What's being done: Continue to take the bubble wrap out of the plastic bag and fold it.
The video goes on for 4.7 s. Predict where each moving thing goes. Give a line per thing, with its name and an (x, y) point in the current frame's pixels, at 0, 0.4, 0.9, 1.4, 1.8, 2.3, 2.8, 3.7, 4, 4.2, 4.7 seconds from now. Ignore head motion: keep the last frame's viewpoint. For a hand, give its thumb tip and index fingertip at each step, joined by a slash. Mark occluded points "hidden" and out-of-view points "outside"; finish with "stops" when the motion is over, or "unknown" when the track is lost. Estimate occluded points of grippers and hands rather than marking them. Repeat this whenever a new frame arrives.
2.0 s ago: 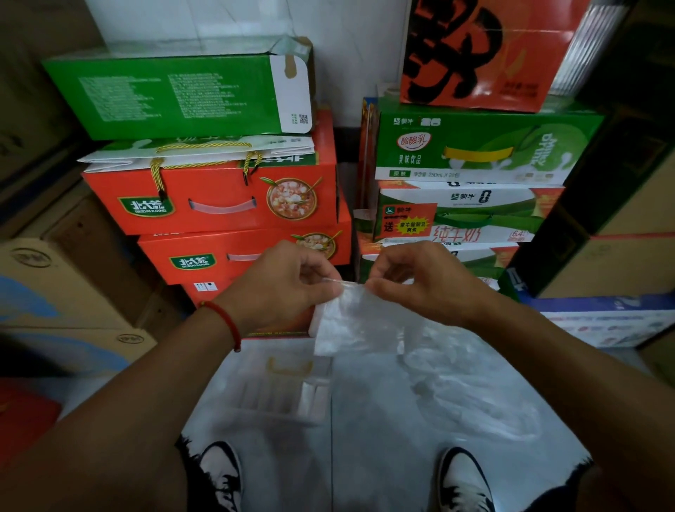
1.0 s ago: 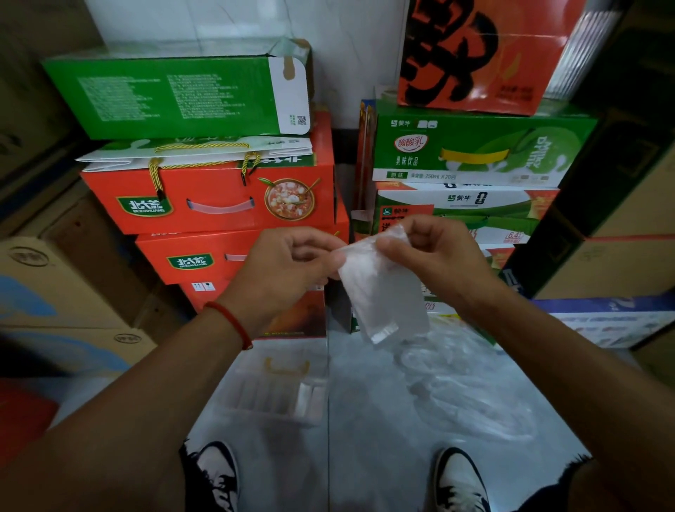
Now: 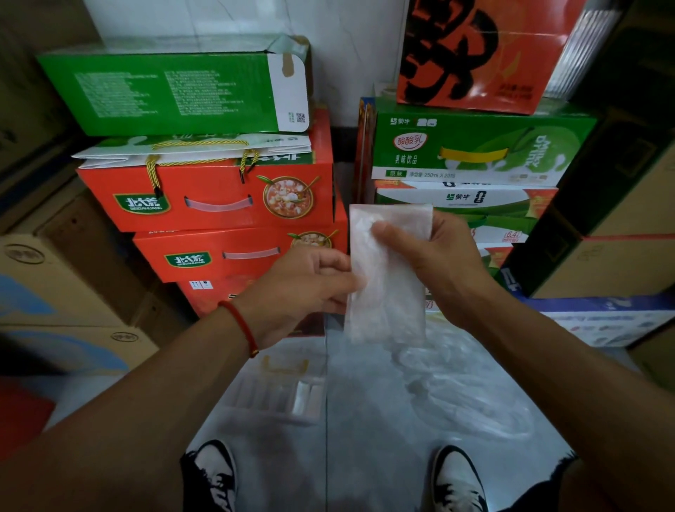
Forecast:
translucent white plastic bag: (388, 274) (377, 259) (360, 241) (363, 260) (370, 252) (366, 242) (366, 234) (356, 241) stops
left hand: (361, 284)/(364, 282) (352, 270)/(353, 268) (332, 254)/(339, 239) (327, 238)/(342, 219) (354, 254)/(360, 246) (327, 210)/(343, 245) (323, 208)/(332, 239) (322, 204)/(332, 233) (321, 203)/(330, 236) (322, 204)/(328, 236) (316, 197)/(332, 235)
right hand: (381, 227)/(380, 225) (367, 263)/(367, 258) (389, 250)/(376, 244) (364, 251)/(372, 222) (367, 239)/(387, 208) (347, 231)/(349, 232) (348, 206)/(354, 250) (340, 195)/(341, 235) (352, 200)/(367, 231) (372, 197)/(375, 230) (344, 216)/(341, 215)

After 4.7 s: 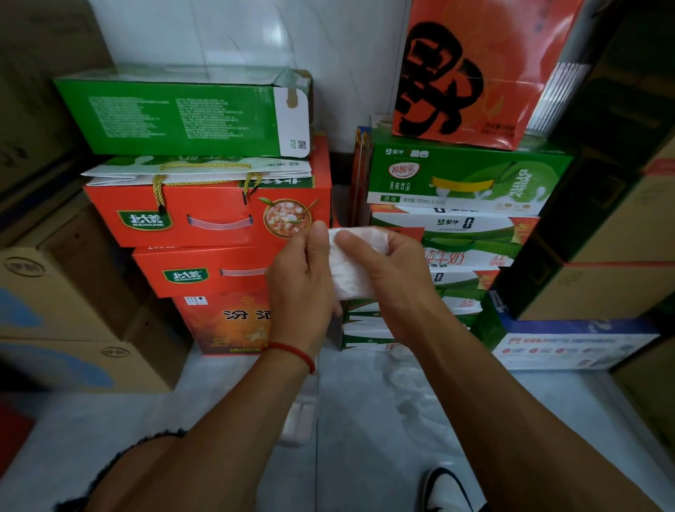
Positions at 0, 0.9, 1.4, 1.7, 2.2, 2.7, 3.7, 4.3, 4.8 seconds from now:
translucent white plastic bag: (353, 264) (346, 258) (354, 269) (344, 256) (364, 269) (367, 282) (364, 267) (371, 265) (364, 253)
left hand: (318, 222)/(332, 257) (314, 231)/(333, 242) (331, 229)/(341, 249) (317, 224)/(328, 250) (358, 246)/(372, 261) (371, 255)/(379, 268) (382, 294)/(391, 301) (379, 293)/(383, 307) (321, 236)/(334, 264)
right hand: (343, 239)/(340, 239) (366, 225)/(351, 231) (355, 233)/(343, 240) (379, 233)/(371, 239) (373, 237)/(363, 232) (366, 260)/(340, 238) (374, 236)/(360, 235) (369, 241)/(371, 255) (335, 227)/(344, 252)

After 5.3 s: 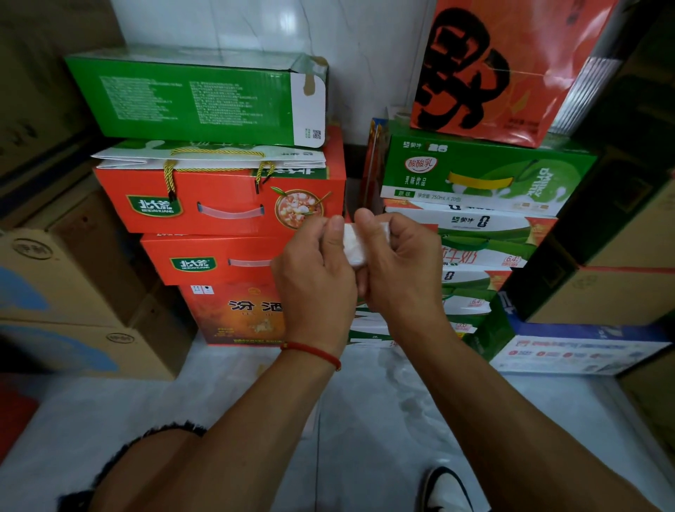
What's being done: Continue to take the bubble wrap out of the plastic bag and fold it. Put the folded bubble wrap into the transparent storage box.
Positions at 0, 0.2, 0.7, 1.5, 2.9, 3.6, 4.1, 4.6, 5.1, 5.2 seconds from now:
translucent white plastic bag: (359, 243) (356, 243) (370, 242) (369, 245) (367, 253) (356, 263) (350, 272) (348, 265) (325, 270) (318, 274)
left hand: (330, 216)/(341, 243) (328, 214)/(339, 243) (336, 213)/(353, 250) (333, 231)/(351, 240) (327, 256)/(353, 235) (330, 258)/(337, 257) (329, 265)/(334, 268) (321, 260)/(326, 264) (298, 270)/(307, 275) (295, 278)/(303, 284)
right hand: (364, 212)/(358, 243) (372, 213)/(354, 245) (360, 238)/(363, 240) (365, 246)/(361, 243) (386, 254)/(381, 243) (371, 265)/(372, 256) (352, 268)/(354, 271) (370, 256)/(365, 264) (352, 261)/(345, 270) (341, 263)/(337, 271)

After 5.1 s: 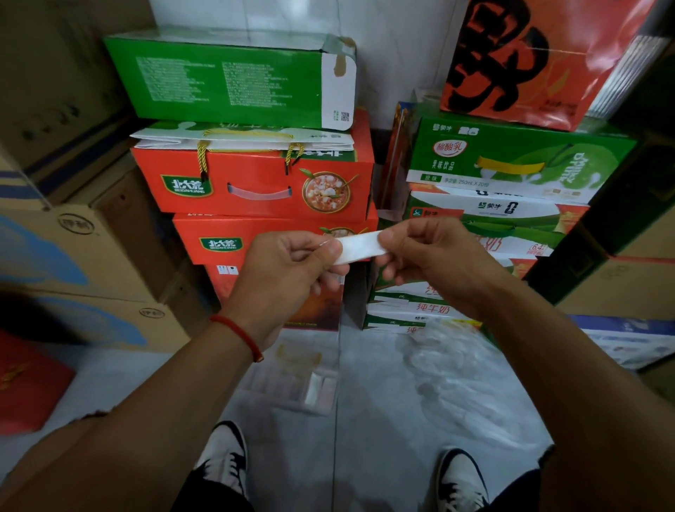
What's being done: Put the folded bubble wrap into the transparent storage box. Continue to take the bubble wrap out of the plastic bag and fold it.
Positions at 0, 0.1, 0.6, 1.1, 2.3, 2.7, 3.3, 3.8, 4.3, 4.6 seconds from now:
translucent white plastic bag: (359, 247) (351, 251) (308, 294) (306, 375) (298, 392) (297, 386) stops
clear crumpled plastic bag: (480, 410) (480, 410) (480, 410) (480, 410) (480, 410) (480, 410) (480, 410) (480, 410) (480, 410) (466, 413)
left hand: (334, 246)/(342, 251) (331, 253)/(338, 259) (293, 310)/(292, 308) (238, 334)/(227, 340) (255, 333)/(245, 341) (261, 332)/(250, 340) (268, 329)/(256, 337) (279, 327)/(264, 340) (360, 316)/(347, 312) (397, 335)/(386, 329)
right hand: (385, 239)/(377, 249) (374, 241)/(369, 250) (325, 276)/(320, 287) (307, 356)/(311, 356) (305, 382)/(308, 374) (296, 387)/(303, 375) (295, 382)/(304, 375) (293, 394)/(298, 398) (442, 416)/(449, 390) (428, 431)/(429, 399)

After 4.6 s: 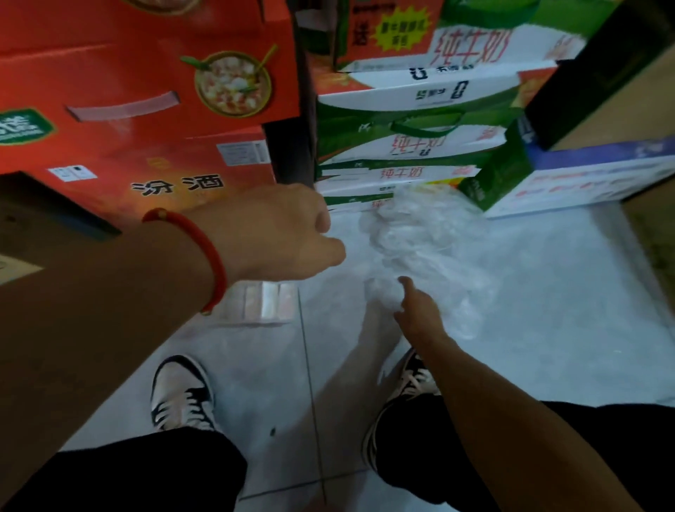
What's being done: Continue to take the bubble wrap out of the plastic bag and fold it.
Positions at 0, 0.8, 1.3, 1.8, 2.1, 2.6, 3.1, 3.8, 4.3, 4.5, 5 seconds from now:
clear crumpled plastic bag: (443, 290) (376, 291) (412, 198) (342, 134) (325, 110) (307, 110) (310, 119) (244, 103) (275, 108) (263, 137) (336, 187)
left hand: (347, 242)/(330, 232) (353, 205)/(365, 120) (353, 195)/(318, 45) (222, 22)/outside outside outside outside outside outside outside/(26, 5) (236, 113)/outside
right hand: (403, 315)/(402, 282) (431, 158)/(438, 171) (511, 7)/(495, 39) outside outside outside outside outside outside (379, 157)/outside (339, 138)/(317, 82)

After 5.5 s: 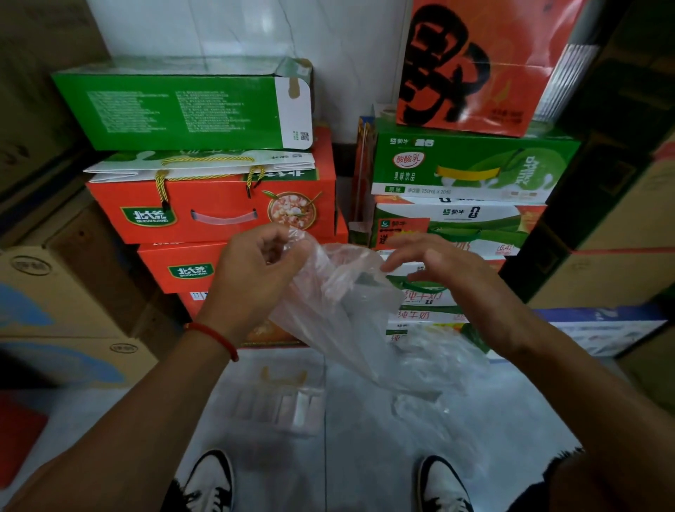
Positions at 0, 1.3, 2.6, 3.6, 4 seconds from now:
clear crumpled plastic bag: (343, 306) (338, 299) (323, 278) (376, 323) (382, 307)
left hand: (307, 241)/(307, 249) (252, 215)/(262, 235) (234, 201)/(244, 217) (298, 237)/(301, 246) (321, 272)/(333, 273)
right hand: (423, 247)/(387, 269) (433, 271)/(434, 320) (443, 267)/(442, 274) (397, 242)/(391, 265) (431, 219)/(410, 248)

